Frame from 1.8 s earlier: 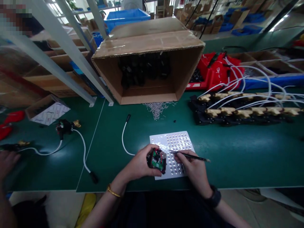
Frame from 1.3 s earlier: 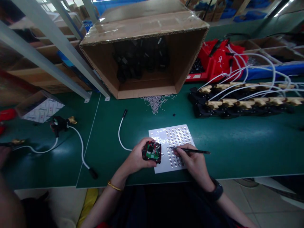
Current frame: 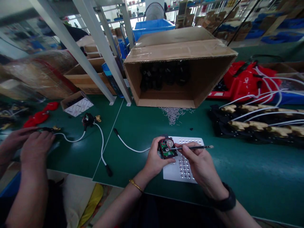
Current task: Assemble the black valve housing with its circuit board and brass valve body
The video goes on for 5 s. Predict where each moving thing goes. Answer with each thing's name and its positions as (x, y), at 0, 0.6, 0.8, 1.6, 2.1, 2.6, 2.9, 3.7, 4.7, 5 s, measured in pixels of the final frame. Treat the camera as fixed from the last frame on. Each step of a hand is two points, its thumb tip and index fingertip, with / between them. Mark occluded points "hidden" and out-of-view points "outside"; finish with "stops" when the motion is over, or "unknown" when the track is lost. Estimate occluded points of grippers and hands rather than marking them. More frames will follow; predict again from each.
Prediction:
black valve housing with circuit board, brass valve and white cable: (168, 148) (167, 148) (167, 148) (168, 147) (168, 147) (167, 146) (167, 146) (176, 153) (167, 150) (165, 150)
black plastic housing cover: hidden hidden hidden hidden hidden (200, 125) (229, 163) (185, 148) (196, 147) (192, 148)
left hand: (176, 161)/(164, 139) (176, 160)/(164, 138) (176, 160)/(164, 138) (171, 155)/(162, 136) unknown
right hand: (183, 146)/(185, 146) (183, 147)/(184, 148) (182, 147)/(183, 147) (190, 140)/(183, 134) (157, 88)/(159, 84) (200, 131)/(205, 122) (226, 168)/(234, 162) (186, 141)/(179, 138) (189, 148)/(192, 140) (184, 148)/(186, 136)

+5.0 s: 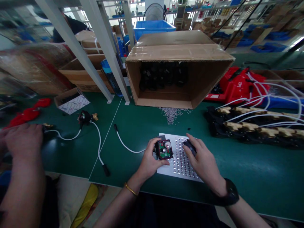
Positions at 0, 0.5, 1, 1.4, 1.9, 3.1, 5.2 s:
black valve housing with circuit board, brass valve and white cable: (164, 149) (161, 149) (161, 152) (161, 152) (162, 150) (173, 149) (167, 146)
black plastic housing cover: (190, 148) (193, 148) (193, 148) (193, 148) (193, 148) (188, 145) (171, 145)
left hand: (171, 164)/(160, 140) (157, 156)/(156, 138) (154, 147)/(156, 144) (157, 145)/(156, 146) (156, 142)/(156, 144) (181, 162)/(178, 141) (177, 158)/(164, 137)
right hand: (183, 147)/(184, 136) (169, 153)/(166, 141) (169, 155)/(165, 141) (169, 155)/(165, 141) (170, 153)/(166, 141) (193, 139)/(184, 138) unknown

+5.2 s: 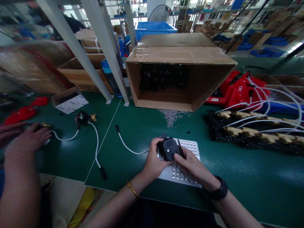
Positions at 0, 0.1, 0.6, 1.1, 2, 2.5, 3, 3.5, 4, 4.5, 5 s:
black valve housing with circuit board, brass valve and white cable: (166, 149) (164, 148) (165, 148) (163, 139) (166, 143) stops
black tweezers: hidden (181, 149) (181, 149) hidden hidden (176, 118) (179, 133) (180, 136) (180, 138) (179, 131) (179, 124)
black plastic housing cover: (171, 149) (167, 150) (167, 148) (164, 143) (166, 148) stops
left hand: (176, 162)/(163, 140) (172, 163)/(160, 139) (162, 142)/(164, 139) (153, 149)/(156, 148) (168, 125)/(169, 127) (155, 133)/(154, 131) (158, 137)/(162, 139) (156, 136)/(162, 134) (162, 126)/(162, 127) (151, 149)/(150, 149) (159, 151)/(159, 153)

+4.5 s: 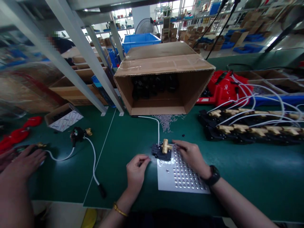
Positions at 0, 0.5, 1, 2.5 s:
black tweezers: (175, 135) (173, 129) (185, 157) hidden
left hand: (149, 158)/(148, 158) (157, 159)/(157, 161) (160, 160)/(159, 162) (164, 122)/(163, 121)
right hand: (178, 144)/(171, 140) (174, 133)/(173, 133) (176, 157)/(175, 156) (170, 161)/(170, 146)

